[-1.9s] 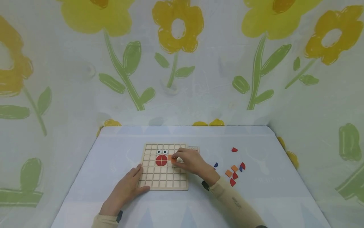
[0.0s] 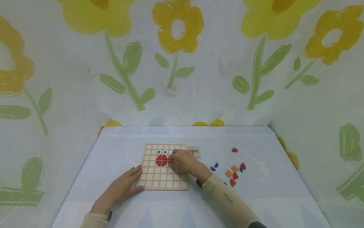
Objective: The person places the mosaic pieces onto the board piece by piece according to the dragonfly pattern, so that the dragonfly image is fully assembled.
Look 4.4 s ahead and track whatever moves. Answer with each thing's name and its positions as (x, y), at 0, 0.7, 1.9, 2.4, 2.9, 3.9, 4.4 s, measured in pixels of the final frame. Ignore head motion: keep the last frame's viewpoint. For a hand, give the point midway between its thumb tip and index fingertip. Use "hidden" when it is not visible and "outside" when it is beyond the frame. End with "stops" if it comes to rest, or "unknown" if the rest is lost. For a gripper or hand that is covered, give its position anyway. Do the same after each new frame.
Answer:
orange square tile: (235, 168) hidden (234, 168) (232, 166) (231, 164) (225, 161) (213, 160)
right hand: (167, 165) (199, 153) (232, 169) (231, 169) (230, 167) (224, 163) (211, 162)

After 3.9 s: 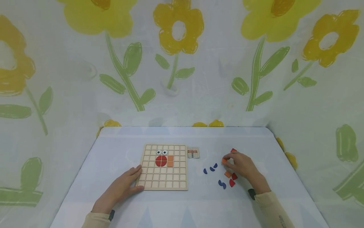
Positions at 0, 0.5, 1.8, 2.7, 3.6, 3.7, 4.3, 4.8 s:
orange square tile: (224, 161) (212, 160) (158, 156) (152, 158) stops
right hand: (224, 163) (210, 162) (155, 158) (150, 159) (149, 159) (150, 159) (150, 159) (153, 158)

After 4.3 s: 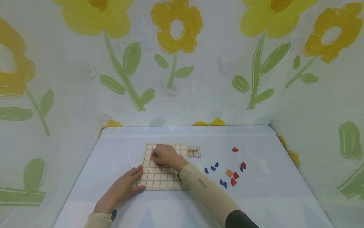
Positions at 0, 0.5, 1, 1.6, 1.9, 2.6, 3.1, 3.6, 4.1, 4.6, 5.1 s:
orange square tile: (229, 173) (229, 173) (229, 173) (229, 173) (229, 173) (229, 173) (229, 173) (228, 174) (227, 173) (225, 170) (220, 168)
right hand: (151, 159) (153, 157) (164, 159) (191, 159) (206, 163) (228, 172) (227, 175) (227, 176) (226, 175) (224, 171) (219, 169)

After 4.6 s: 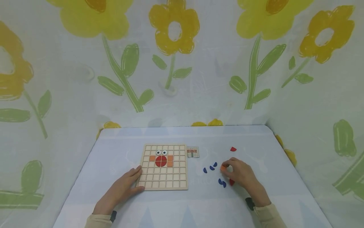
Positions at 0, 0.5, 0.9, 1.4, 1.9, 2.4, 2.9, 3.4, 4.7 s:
orange square tile: (223, 169) (219, 167) (205, 164) (188, 163) (174, 158) (159, 154) (150, 154) (151, 162) (151, 164)
right hand: (222, 171) (217, 169) (204, 166) (186, 165) (172, 160) (158, 155) (148, 156) (148, 163) (149, 167)

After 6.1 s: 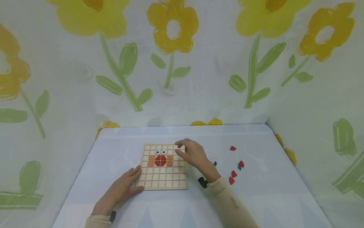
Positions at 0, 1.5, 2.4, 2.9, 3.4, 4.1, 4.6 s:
red quarter-circle tile: (233, 148) (233, 149) (231, 150) (230, 149) (229, 149) (213, 145) (197, 147)
right hand: (174, 148) (232, 151) (229, 153) (229, 153) (228, 153) (211, 148) (194, 150)

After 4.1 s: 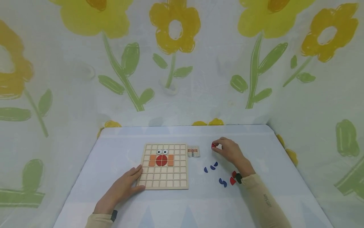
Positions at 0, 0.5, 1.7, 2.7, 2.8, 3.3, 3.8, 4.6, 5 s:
red quarter-circle tile: (214, 145) (198, 147) (178, 156) stops
right hand: (212, 148) (195, 150) (175, 158) (174, 159) (174, 159) (179, 156) (197, 150) (241, 155) (246, 165)

